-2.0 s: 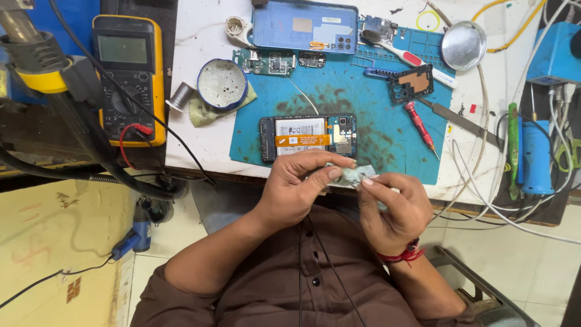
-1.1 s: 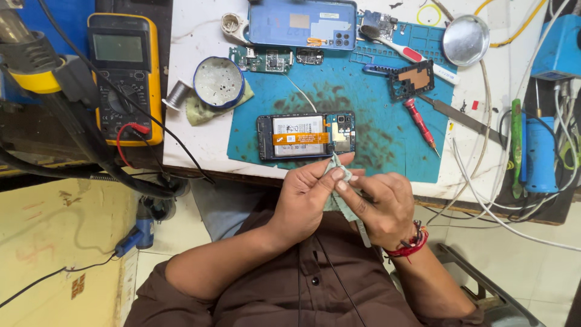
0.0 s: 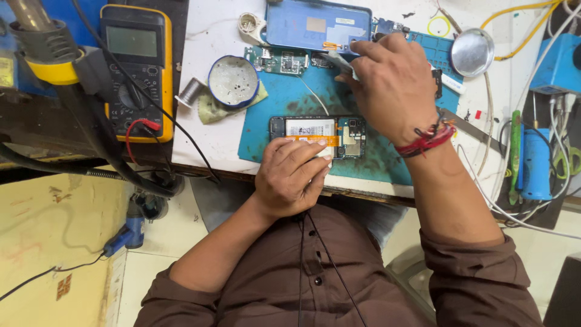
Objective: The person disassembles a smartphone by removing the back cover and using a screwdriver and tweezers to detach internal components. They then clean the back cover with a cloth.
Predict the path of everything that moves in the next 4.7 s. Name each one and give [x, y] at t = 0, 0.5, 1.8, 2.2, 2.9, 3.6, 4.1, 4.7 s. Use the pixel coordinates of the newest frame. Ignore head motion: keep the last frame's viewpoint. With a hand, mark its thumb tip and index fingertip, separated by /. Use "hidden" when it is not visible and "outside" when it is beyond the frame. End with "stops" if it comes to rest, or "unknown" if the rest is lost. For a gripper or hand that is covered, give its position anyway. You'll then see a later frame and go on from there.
blue phone back cover: [318, 27] [326, 41] [326, 40] [332, 37] [331, 38] [293, 41] [318, 56] [317, 59]
pale green cleaning cloth: [340, 63] [349, 74] [349, 83] [345, 82] [342, 89] [331, 77] [363, 1] [334, 4]
metal tweezers: hidden hidden [393, 83] [388, 84] [370, 106] [352, 129] [402, 44] [406, 43]
left hand: [323, 168]/[327, 158] [321, 167]/[323, 159] [320, 51]/[326, 39] [326, 52]/[329, 29] [321, 48]/[337, 15] [242, 13]/[317, 16] [276, 29]/[345, 43] [283, 35]/[344, 47]
right hand: [344, 77]/[360, 73] [355, 86]/[358, 80] [351, 81]/[358, 81] [346, 79]/[355, 79] [337, 97]/[353, 100] [337, 99]/[337, 86] [354, 21]/[371, 20] [354, 16]/[367, 8]

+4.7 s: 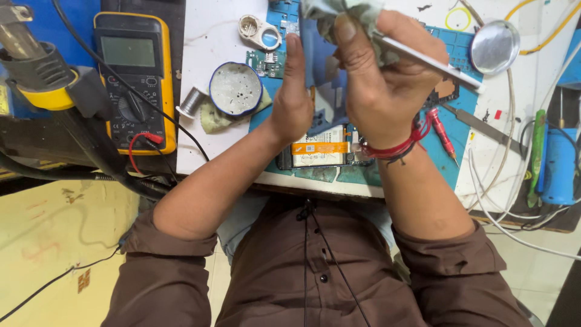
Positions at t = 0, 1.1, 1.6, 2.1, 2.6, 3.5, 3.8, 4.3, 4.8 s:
blue phone back cover: [322, 68] [324, 63] [338, 73] [331, 66] [327, 79] [318, 56] [320, 54] [317, 55] [316, 52]
pale green cleaning cloth: [340, 13] [380, 13] [389, 13] [398, 13] [341, 39] [320, 127] [323, 122] [318, 113] [323, 99]
metal tweezers: [423, 60] [438, 22] [460, 16] [485, 9] [403, 84] [367, 154] [377, 134] [378, 120] [382, 117]
left hand: [284, 43]/[354, 50] [282, 20]/[364, 52] [296, 29]/[369, 62] [289, 27]/[363, 54] [293, 30]/[348, 43] [266, 18]/[356, 38] [267, 17]/[357, 37] [266, 20]/[350, 36] [268, 21]/[349, 33]
right hand: [363, 28]/[379, 17] outside outside outside/[404, 5] [337, 57]/[340, 50] [318, 135]/[322, 127] [324, 123]/[321, 119] [327, 119]/[322, 114] [332, 111]/[328, 104]

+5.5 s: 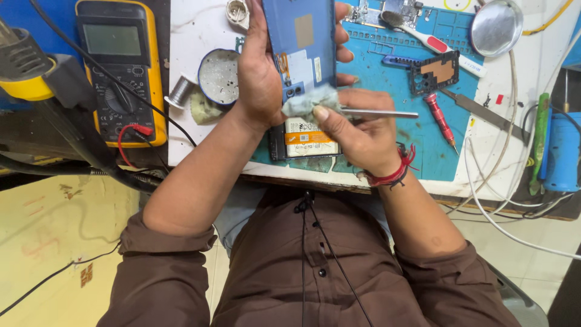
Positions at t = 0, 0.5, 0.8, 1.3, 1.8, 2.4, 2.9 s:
blue phone back cover: [302, 35] [288, 33] [285, 32] [293, 37] [279, 31] [282, 30] [284, 31]
pale green cleaning cloth: [310, 102] [329, 87] [313, 97] [347, 82] [324, 93] [330, 93] [311, 97]
metal tweezers: [372, 113] [384, 112] [370, 124] [399, 102] [377, 128] [382, 129] [363, 133]
left hand: [247, 6]/[336, 13] [228, 17]/[319, 2] [218, 21]/[314, 4] [224, 14]/[323, 10] [206, 8]/[305, 5] [212, 5]/[307, 5] [214, 8]/[315, 3]
right hand: [325, 111]/[322, 104] [329, 99]/[326, 93] [321, 109]/[320, 105] [347, 95]/[347, 94] [331, 108]/[326, 102] [337, 104]/[333, 96] [317, 111]/[317, 103]

